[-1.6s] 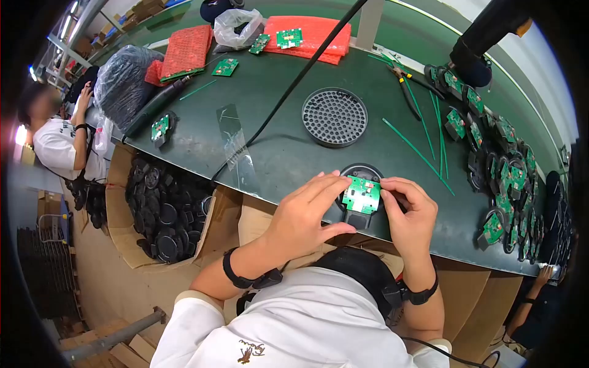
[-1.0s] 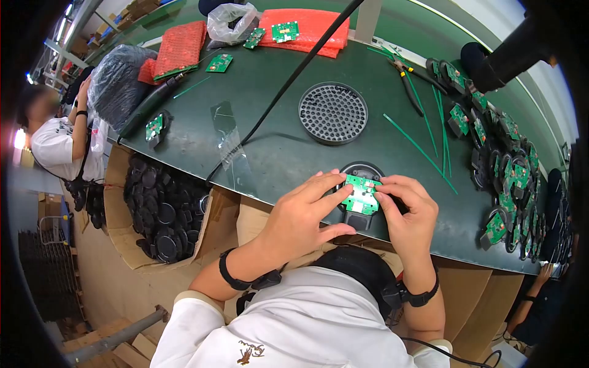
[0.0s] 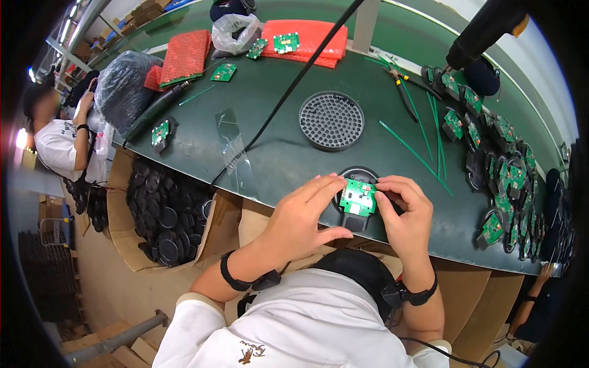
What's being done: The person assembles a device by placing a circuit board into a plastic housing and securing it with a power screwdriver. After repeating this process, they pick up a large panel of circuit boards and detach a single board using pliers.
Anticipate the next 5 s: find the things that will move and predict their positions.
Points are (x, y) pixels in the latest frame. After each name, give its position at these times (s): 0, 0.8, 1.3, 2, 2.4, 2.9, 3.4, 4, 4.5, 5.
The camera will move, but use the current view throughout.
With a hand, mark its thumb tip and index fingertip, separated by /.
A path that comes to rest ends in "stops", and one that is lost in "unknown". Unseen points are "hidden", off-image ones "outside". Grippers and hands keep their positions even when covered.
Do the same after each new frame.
black and orange power screwdriver: (485, 29) (510, 48) (522, 62) (476, 91) (460, 109) (445, 126) (429, 128) (417, 130) (421, 135) (412, 133)
left hand: (349, 233)/(347, 183) (329, 98)/(325, 97) (345, 138)/(349, 133) (352, 183)/(356, 175) (353, 187)/(358, 174) (355, 234)/(353, 199) stops
right hand: (379, 195)/(380, 186) (504, 44)/(491, 18) unknown

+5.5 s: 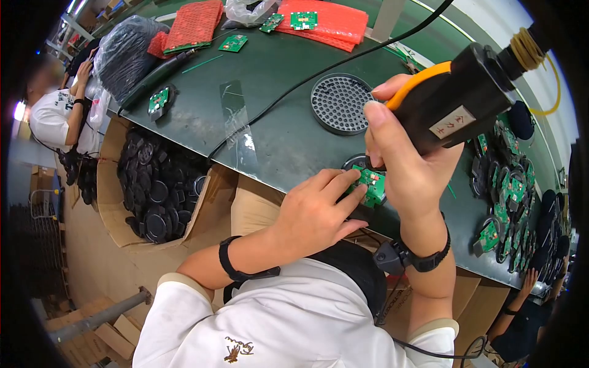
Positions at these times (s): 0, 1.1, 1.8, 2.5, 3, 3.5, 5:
green circuit board: (369, 186) (369, 186) (369, 185) (381, 178) (387, 198) (386, 202) hidden
black round plastic housing: (366, 180) (366, 180) (366, 180) (368, 182) (385, 211) (384, 217) hidden
black and orange power screwdriver: (444, 106) (447, 109) (445, 114) (542, 70) hidden hidden hidden
left hand: (358, 225)/(362, 192) (360, 225)/(360, 192) (359, 224)/(363, 191) (359, 187)/(365, 167) (369, 223)/(376, 195) (371, 226)/(374, 203) (334, 178)/(341, 174)
right hand: (364, 110)/(372, 91) (369, 108)/(382, 92) (368, 110)/(383, 98) (490, 116)/(503, 93) (387, 220)/(399, 206) (387, 221)/(399, 209) (528, 221)/(529, 219)

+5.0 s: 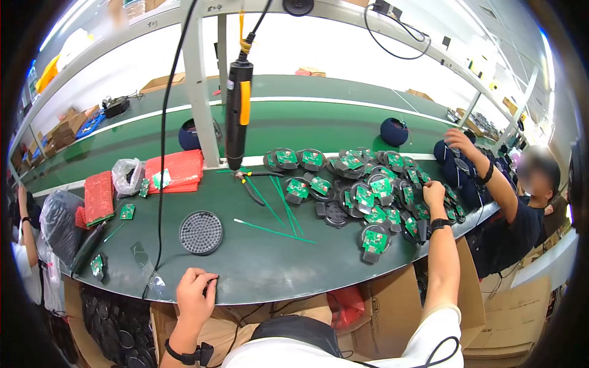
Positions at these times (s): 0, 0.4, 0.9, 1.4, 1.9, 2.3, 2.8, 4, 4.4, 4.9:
green circuit board: (127, 212) (127, 212) (127, 212) (130, 208) (166, 265) (205, 272) (209, 270) (209, 270) (209, 270) (217, 274)
black round plastic housing: hidden hidden hidden hidden hidden hidden hidden (122, 275) (223, 275) (221, 284)
left hand: (213, 282)/(213, 278) (213, 283)/(212, 278) (203, 290)/(204, 286) (134, 213)/(120, 209) (166, 283)/(149, 264) (190, 292)/(183, 281) (121, 332)/(101, 320) (125, 270)/(124, 255) (207, 281)/(195, 257) (214, 291)/(203, 261)
right hand: (425, 187)/(426, 185) (413, 187)/(411, 189) (275, 280)/(283, 282) (273, 282)/(279, 284) (272, 284)/(278, 285) (255, 290)/(265, 288) (254, 288)/(263, 288) (263, 287)/(268, 286) (270, 276)/(266, 265) (269, 294)/(259, 285)

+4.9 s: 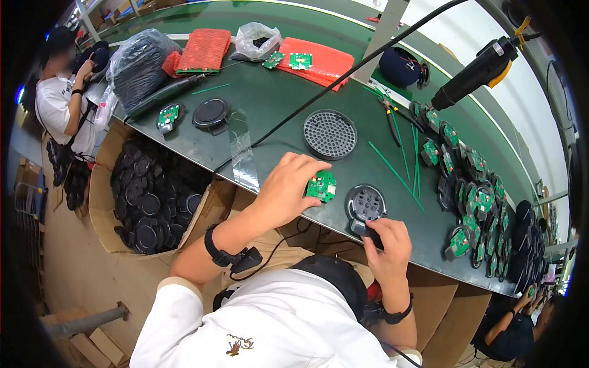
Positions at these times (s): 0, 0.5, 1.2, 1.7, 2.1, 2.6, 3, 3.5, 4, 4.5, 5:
green circuit board: (321, 186) (355, 215) (370, 205) (364, 207) (368, 200) (368, 200) (368, 200) hidden hidden hidden (349, 209)
black round plastic housing: (366, 206) (367, 203) (367, 203) (371, 204) (377, 209) (379, 209) (380, 207) (377, 208) (375, 207) (375, 208) (358, 200)
left hand: (315, 203)/(328, 166) (346, 233)/(365, 192) (352, 213)/(376, 182) (342, 226)/(362, 206) (356, 215)/(363, 197) (356, 214)/(366, 195) (358, 212)/(366, 195) (353, 211)/(362, 197) (350, 209)/(362, 198) (347, 210)/(361, 200) (338, 237)/(347, 215)
right hand: (370, 236)/(372, 223) (368, 221)/(378, 197) (371, 228)/(380, 211) (373, 231)/(371, 212) (374, 220)/(377, 204) (371, 220)/(375, 202) (371, 219)/(375, 201) (366, 222)/(372, 205) (367, 221)/(373, 209) (367, 221)/(374, 210) (359, 235)/(361, 221)

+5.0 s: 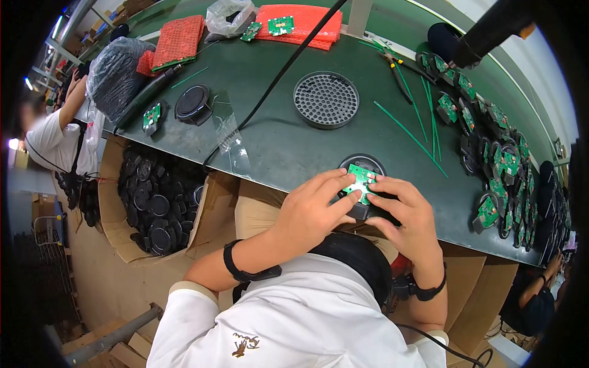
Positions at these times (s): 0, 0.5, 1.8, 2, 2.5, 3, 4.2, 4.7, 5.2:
right hand: (373, 216)/(374, 199) (371, 191)/(373, 172) (371, 187)/(375, 172) (371, 188)/(375, 172) (372, 188)/(377, 173) (371, 191)/(375, 172) (371, 189)/(376, 172) (378, 189)/(382, 166) (377, 189)/(382, 168)

